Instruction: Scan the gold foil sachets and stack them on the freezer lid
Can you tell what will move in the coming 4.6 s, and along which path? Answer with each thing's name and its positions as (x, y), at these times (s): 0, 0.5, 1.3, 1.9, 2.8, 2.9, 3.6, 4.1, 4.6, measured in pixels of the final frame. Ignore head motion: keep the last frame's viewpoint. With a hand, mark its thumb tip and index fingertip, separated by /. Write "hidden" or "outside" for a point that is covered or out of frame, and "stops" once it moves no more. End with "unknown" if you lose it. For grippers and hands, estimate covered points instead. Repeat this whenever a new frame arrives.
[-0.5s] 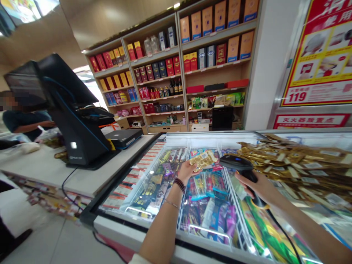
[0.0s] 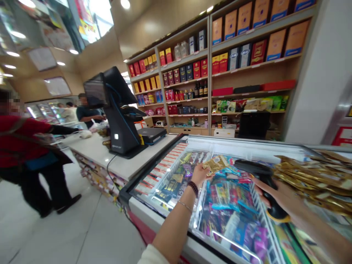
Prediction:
black and yellow barcode scanner: (263, 180) (217, 172) (279, 185) outside (309, 190) (281, 178) (252, 181) stops
gold foil sachet: (216, 165) (171, 165) stops
gold foil sachet: hidden hidden hidden hidden (226, 160) (218, 160) (217, 166) (217, 167) (214, 168)
left hand: (212, 168)/(211, 165) (170, 169)/(167, 162) (214, 169)/(212, 161) (268, 173)/(261, 162) (228, 163)/(221, 161) (219, 164)/(213, 162) (219, 169)/(212, 167) (217, 171)/(211, 168) (216, 170)/(208, 168)
right hand: (247, 177)/(254, 186) (204, 173)/(214, 174) unknown

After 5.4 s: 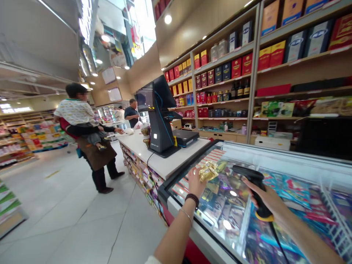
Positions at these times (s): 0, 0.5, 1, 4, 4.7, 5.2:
black and yellow barcode scanner: (255, 186) (304, 191) hidden (322, 202) (277, 181) outside
gold foil sachet: hidden hidden hidden (249, 176) (210, 176) (210, 176)
left hand: (205, 182)/(204, 171) (224, 178)/(227, 174) outside (248, 182)/(239, 174) (208, 186)/(211, 178) (257, 188)/(262, 186)
right hand: (239, 180)/(248, 189) (280, 183)/(292, 192) outside (304, 197)/(321, 215) (260, 177)/(269, 183) outside

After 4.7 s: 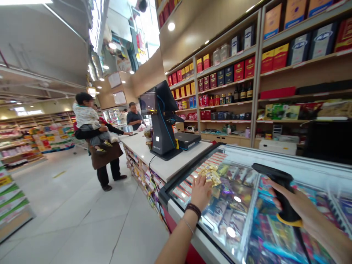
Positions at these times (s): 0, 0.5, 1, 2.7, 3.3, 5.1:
black and yellow barcode scanner: (279, 187) outside hidden hidden outside (291, 199)
gold foil sachet: hidden hidden hidden outside (301, 197) (210, 174)
left hand: (210, 190)/(213, 182) (260, 193)/(265, 191) outside outside (298, 198)/(280, 191) (207, 172)/(204, 166)
right hand: (262, 182)/(272, 188) outside unknown

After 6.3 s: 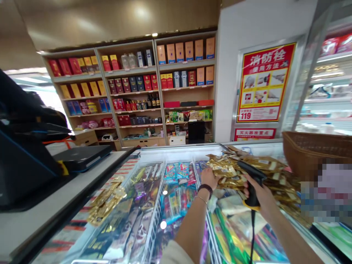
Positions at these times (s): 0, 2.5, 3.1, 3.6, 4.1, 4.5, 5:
black and yellow barcode scanner: (252, 180) (186, 182) (204, 180) (221, 178) (250, 181) (247, 182) (247, 184)
gold foil sachet: hidden (159, 177) (109, 195) (103, 196) stops
left hand: (221, 177)/(217, 169) (159, 181)/(151, 179) (101, 200)/(96, 193) (143, 181)/(146, 177) (205, 173)/(202, 169) (212, 176)/(204, 170) (198, 183)/(198, 175)
right hand: (240, 174)/(244, 178) (175, 185)/(185, 192) unknown

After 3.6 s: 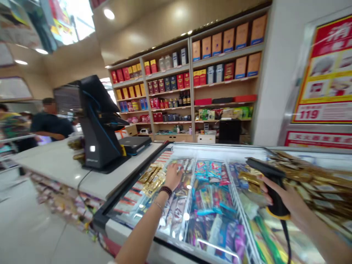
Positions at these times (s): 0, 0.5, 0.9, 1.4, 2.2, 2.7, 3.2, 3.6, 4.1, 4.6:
black and yellow barcode scanner: (272, 183) (317, 195) (311, 195) (311, 198) (236, 183) (237, 189) (237, 189) (236, 189) (231, 185) (227, 181)
gold foil sachet: hidden hidden hidden (243, 179) (202, 171) (203, 172) (203, 173) (202, 173) (154, 168) (154, 177)
left hand: (180, 170)/(183, 167) (244, 175)/(240, 171) (253, 180)/(243, 172) (235, 184)/(235, 176) (202, 171)/(198, 171) (203, 173)/(199, 172) (202, 174)/(199, 173) (201, 174)/(198, 173) (152, 171)/(147, 165) (148, 176)/(150, 172)
right hand: (256, 179)/(259, 180) (300, 188)/(305, 194) (295, 185)/(302, 195) (294, 186)/(297, 193) (224, 182)/(233, 195) (226, 188)/(235, 202) stops

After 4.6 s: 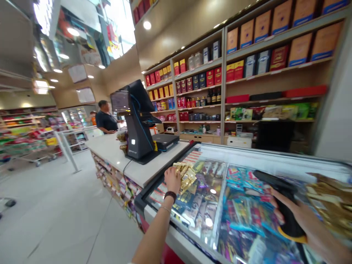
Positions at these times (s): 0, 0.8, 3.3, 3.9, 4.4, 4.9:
black and yellow barcode scanner: (282, 198) outside (314, 217) (262, 192) (345, 207) outside
gold foil sachet: hidden hidden (246, 183) (185, 172) (179, 172) (179, 172)
left hand: (178, 172)/(179, 169) (347, 230)/(310, 199) (235, 178)/(228, 176) (180, 170)/(179, 166) (206, 175)/(206, 171) (318, 210)/(312, 198)
right hand: (270, 190)/(276, 195) outside (290, 206)/(313, 231) (246, 195)/(258, 203) (314, 201)/(323, 205) outside

